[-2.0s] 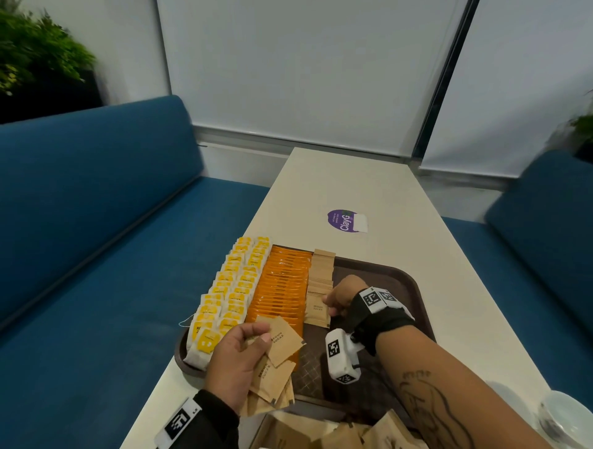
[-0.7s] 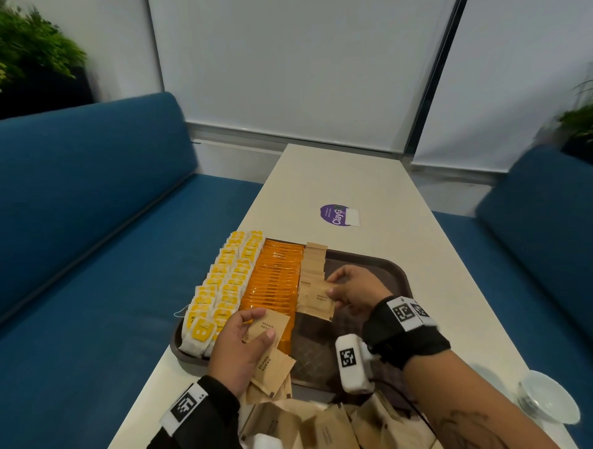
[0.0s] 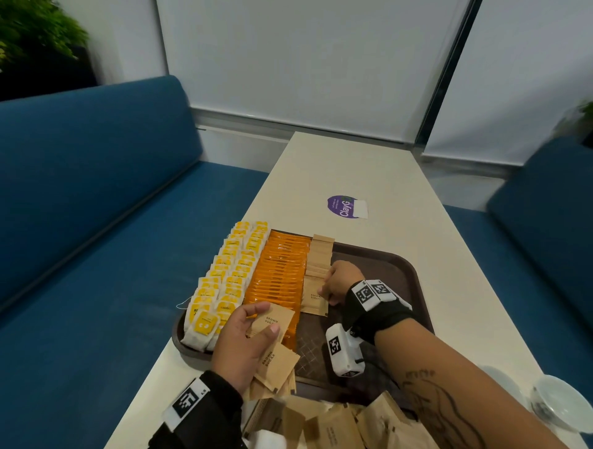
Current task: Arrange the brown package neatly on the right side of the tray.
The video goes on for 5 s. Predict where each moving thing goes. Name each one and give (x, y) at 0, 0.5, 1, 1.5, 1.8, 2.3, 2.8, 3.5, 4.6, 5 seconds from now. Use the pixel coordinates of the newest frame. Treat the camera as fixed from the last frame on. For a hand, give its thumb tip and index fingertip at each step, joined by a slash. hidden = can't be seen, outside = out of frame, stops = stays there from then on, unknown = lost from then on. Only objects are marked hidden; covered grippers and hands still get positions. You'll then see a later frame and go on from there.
brown sugar packet: (274, 321) (282, 321) (289, 322) (318, 300) (314, 306) hidden hidden hidden hidden hidden
brown sugar packet: (277, 365) (283, 373) (287, 383) (280, 364) (279, 364) (286, 363) (290, 320) (301, 306) (314, 312) hidden
brown sugar packet: hidden hidden hidden hidden hidden hidden hidden (261, 325) (279, 330) (304, 342)
left hand: (277, 324)/(271, 305) (288, 331)/(276, 301) (293, 344)/(285, 317) (279, 327)/(277, 312) (277, 326)/(275, 310) (281, 324)/(279, 308) (287, 325)/(278, 307) (271, 313)/(270, 309) (272, 336)/(270, 314) (297, 343)/(296, 318)
right hand: (319, 293)/(325, 286) (305, 288)/(313, 291) (294, 316)/(299, 307) (329, 294)/(326, 285) (318, 297)/(321, 290) (286, 320)/(299, 309) (293, 327)/(297, 311) (312, 289)/(315, 292) (318, 291)/(329, 296) (307, 326)/(306, 317)

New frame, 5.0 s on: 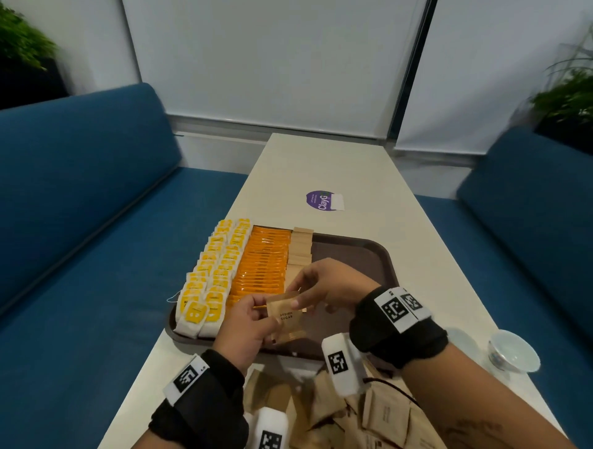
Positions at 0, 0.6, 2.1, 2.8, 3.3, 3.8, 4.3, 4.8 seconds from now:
brown sugar packet: (287, 319) (301, 302) (295, 307) stops
bunch of brown sugar packets: (324, 405) (324, 405) (343, 444) (349, 448) outside (341, 428) (324, 409) (305, 385)
left hand: (281, 321)/(279, 299) (272, 328)/(273, 313) outside/(331, 378) outside/(334, 376) outside/(360, 389) outside/(349, 386) (349, 444)/(343, 398) (320, 371)/(325, 355)
right hand: (289, 303)/(287, 296) (308, 290)/(307, 288) outside/(351, 378) outside/(354, 379) outside/(362, 403) outside/(353, 411) (332, 433)/(338, 398) (334, 388)/(344, 358)

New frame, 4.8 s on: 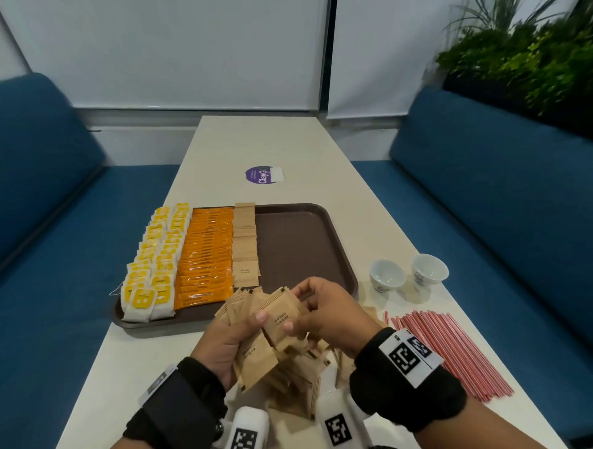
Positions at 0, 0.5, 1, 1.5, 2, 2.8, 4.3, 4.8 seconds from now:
bunch of brown sugar packets: (258, 331) (238, 334) (209, 323) (201, 320) (205, 322) (204, 330) (210, 323) (212, 332)
brown sugar packet: (284, 313) (270, 282) (261, 259) (248, 276) (244, 277) hidden hidden hidden
brown sugar packet: hidden hidden (226, 303) (217, 301) (220, 302) (231, 283) (239, 279) hidden
left hand: (268, 315)/(274, 304) (257, 321)/(259, 301) (223, 312)/(222, 294) (214, 310)/(216, 293) (217, 311)/(215, 294) (220, 313)/(221, 297) (220, 301)/(223, 288) (232, 320)/(234, 298)
right hand: (282, 326)/(288, 300) (267, 292)/(264, 293) (270, 258)/(266, 253) (253, 271)/(260, 275) (250, 269)/(254, 271) (246, 271)/(249, 270) (236, 276)/(240, 273) (231, 304)/(238, 295)

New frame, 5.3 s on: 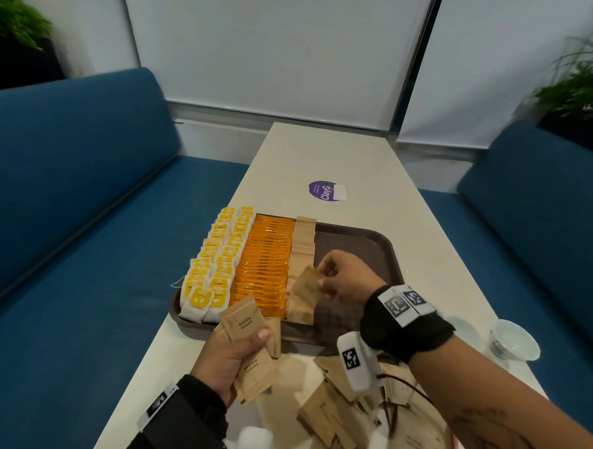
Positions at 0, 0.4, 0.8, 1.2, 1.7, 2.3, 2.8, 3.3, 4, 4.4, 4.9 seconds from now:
bunch of brown sugar packets: (250, 344) (246, 344) (253, 346) (255, 339) (246, 328) stops
brown sugar packet: (309, 286) (300, 315) (299, 313) (299, 316) (299, 320) (300, 326) hidden hidden hidden hidden hidden
brown sugar packet: (271, 337) (267, 336) (274, 339) (277, 332) (274, 336) (297, 295) (302, 316) stops
brown sugar packet: (243, 319) (238, 318) (246, 320) (239, 317) (238, 315) (238, 310) (233, 311) (233, 312) stops
left hand: (269, 334)/(268, 315) (266, 332)/(263, 312) (272, 332)/(270, 317) (265, 317)/(270, 311) (257, 311)/(271, 310) (258, 311)/(266, 303) (253, 314)/(259, 306) (253, 315)/(258, 306) stops
right hand: (319, 280)/(318, 271) (308, 303)/(307, 295) (307, 299)/(308, 292) (281, 326)/(289, 324) (278, 349)/(294, 334) (316, 288)/(320, 286) (312, 305)/(308, 296) (303, 326)/(301, 303) (301, 318)/(301, 296) (301, 318)/(305, 299) (308, 320)/(301, 296)

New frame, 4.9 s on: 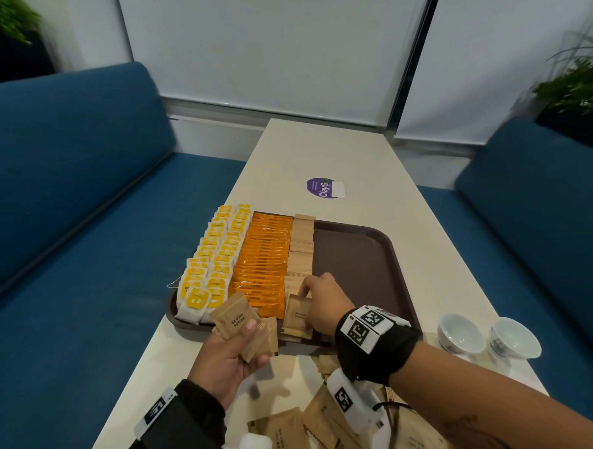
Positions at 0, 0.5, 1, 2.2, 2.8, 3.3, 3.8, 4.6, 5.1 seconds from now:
bunch of brown sugar packets: (245, 327) (236, 320) (229, 336) (253, 315) (251, 315) (263, 311) (286, 321) (296, 271) (296, 267)
brown sugar packet: (280, 430) (280, 430) (267, 439) (339, 296) (300, 318) (299, 324) stops
brown sugar packet: (234, 316) (226, 310) (217, 326) (250, 301) (244, 299) (267, 300) (305, 310) (327, 224) (324, 228)
left hand: (254, 320)/(260, 309) (246, 312)/(252, 303) (240, 324)/(247, 313) (265, 305)/(269, 299) (260, 305)/(263, 300) (279, 313)/(279, 299) (320, 315)/(312, 306) (299, 266)/(296, 253) (298, 265)/(298, 250)
right hand: (307, 320)/(300, 296) (307, 319)/(301, 303) (287, 446)/(283, 397) (335, 283)/(336, 285) (303, 318)/(304, 296) (298, 291)/(306, 277) (308, 312)/(313, 307) (332, 224)/(332, 220) (333, 232)/(336, 226)

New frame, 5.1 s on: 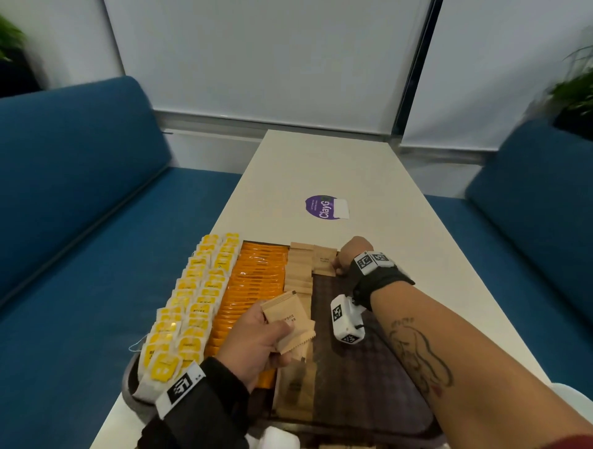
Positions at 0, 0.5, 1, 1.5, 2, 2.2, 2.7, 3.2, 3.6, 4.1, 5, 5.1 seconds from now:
bunch of brown sugar packets: (289, 322) (291, 329) (286, 336) (291, 359) hidden hidden hidden hidden hidden hidden hidden hidden
brown sugar packet: hidden hidden (294, 351) (295, 334) (335, 260) (331, 271) (325, 267) (326, 271) (326, 271) hidden hidden hidden
brown sugar packet: hidden hidden hidden hidden (292, 355) (289, 354) (280, 355) (287, 349) (300, 365) (329, 281) stops
left hand: (292, 319)/(292, 299) (304, 330)/(292, 312) (283, 335)/(282, 331) (292, 335)/(288, 325) (285, 337)/(285, 330) (282, 341)/(282, 329) (273, 346)/(273, 331) (278, 350)/(278, 328) (294, 356)/(284, 331) (275, 360)/(274, 346) (300, 434)/(297, 399) outside/(325, 432)
right hand: (335, 264)/(338, 257) (299, 322)/(311, 320) (311, 347)/(316, 343) (301, 351)/(304, 349) (348, 252)/(348, 250) (340, 259)/(338, 259) (335, 258)/(332, 252) (332, 250)/(334, 247) (305, 358)/(305, 344) (341, 282)/(339, 286) (346, 271)/(354, 273) (363, 313)/(370, 300)

